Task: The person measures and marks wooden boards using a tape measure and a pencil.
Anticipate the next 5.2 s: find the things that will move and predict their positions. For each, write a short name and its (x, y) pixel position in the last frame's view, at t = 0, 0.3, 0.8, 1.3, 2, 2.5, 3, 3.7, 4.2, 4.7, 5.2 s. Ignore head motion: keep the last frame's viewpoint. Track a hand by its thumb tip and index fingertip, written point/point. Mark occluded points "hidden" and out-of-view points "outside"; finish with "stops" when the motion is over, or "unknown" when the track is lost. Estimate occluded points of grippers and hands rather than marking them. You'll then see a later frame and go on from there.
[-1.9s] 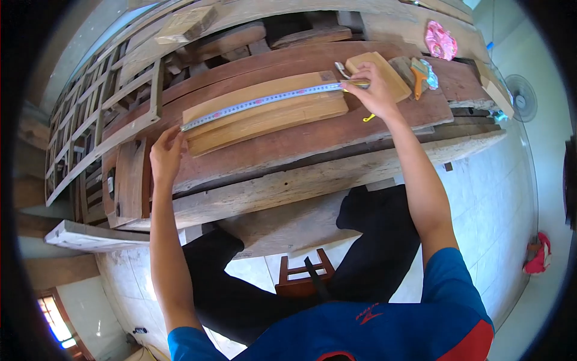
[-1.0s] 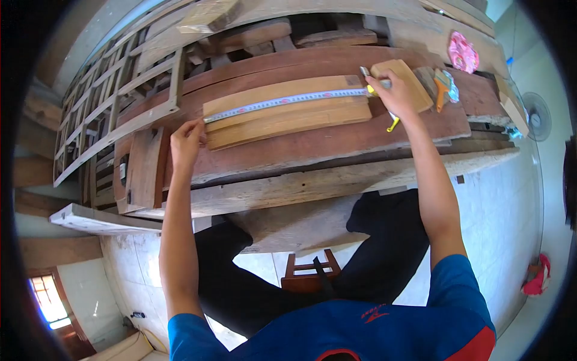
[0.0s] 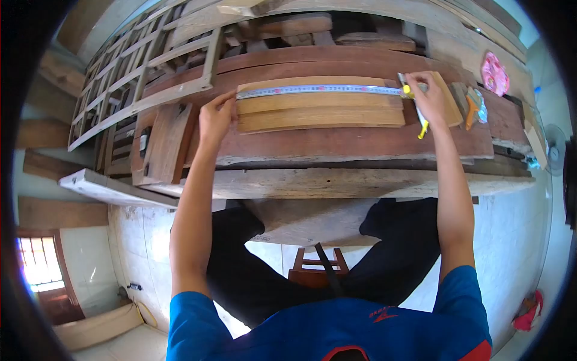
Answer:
yellow tape measure: (414, 88) (413, 88) (412, 87) (410, 81) stops
left hand: (231, 99)/(233, 93) (232, 96)/(236, 94) (237, 95)/(236, 94) (233, 87)/(234, 87) stops
right hand: (405, 75)/(413, 78) (406, 76)/(414, 80) (405, 75)/(412, 81) (406, 67)/(414, 71) (403, 67)/(410, 71) (403, 67)/(411, 71) (396, 77)/(411, 72) (400, 74)/(414, 72) (399, 75)/(412, 75) (399, 73)/(412, 74) (395, 69)/(411, 74)

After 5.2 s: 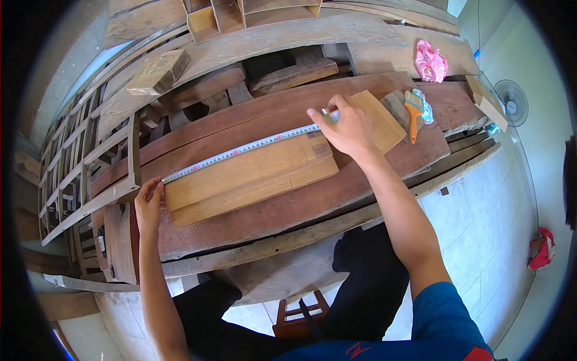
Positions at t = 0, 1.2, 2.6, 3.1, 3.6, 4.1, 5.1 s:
yellow tape measure: (331, 118) (332, 137) (320, 154) (262, 237) (290, 183) (351, 140) (344, 153)
left hand: (159, 184)/(160, 179) (160, 184)/(161, 179) (162, 190)/(159, 183) (233, 234)/(231, 209) (170, 207)/(169, 192) (164, 208)/(163, 205) (167, 204)/(166, 203)
right hand: (311, 114)/(332, 110) (319, 118)/(327, 119) (316, 168)/(302, 137) (267, 252)/(242, 223) (283, 197)/(282, 174) (337, 133)/(350, 125) (335, 148)/(337, 147)

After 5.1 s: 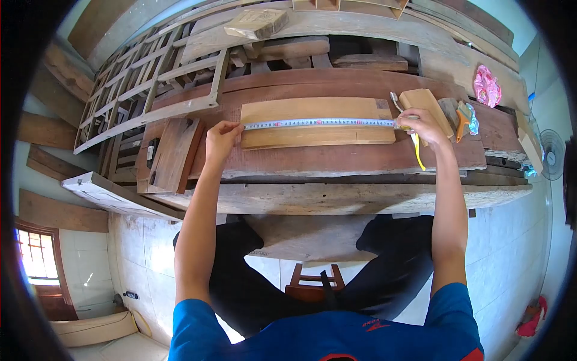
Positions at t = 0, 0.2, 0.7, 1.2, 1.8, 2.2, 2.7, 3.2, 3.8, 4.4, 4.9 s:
yellow tape measure: (405, 124) (403, 123) (409, 118) (408, 114) (399, 119) (410, 122) (409, 122) (415, 109) (411, 106) stops
long light wooden board: (318, 122) (318, 122) (318, 122) (318, 122) (316, 121) (308, 106) (310, 103) (308, 105) (312, 108) stops
left hand: (241, 126)/(238, 125) (243, 126)/(241, 126) (234, 120)/(234, 118) (239, 121)/(232, 112) (255, 107)/(237, 98) (228, 114)/(214, 102) (225, 120)/(214, 110) (222, 122)/(212, 114) (220, 120)/(220, 114) (222, 116)/(222, 110) (222, 116)/(222, 110)
right hand: (398, 120)/(399, 122) (396, 121)/(399, 121) (401, 118)/(406, 114) (401, 107)/(407, 107) (398, 101)/(391, 104) (412, 102)/(400, 101) (406, 109)/(410, 112) (412, 103)/(420, 105) (412, 99)/(422, 102) (407, 92)/(412, 93) (408, 87)/(415, 92)

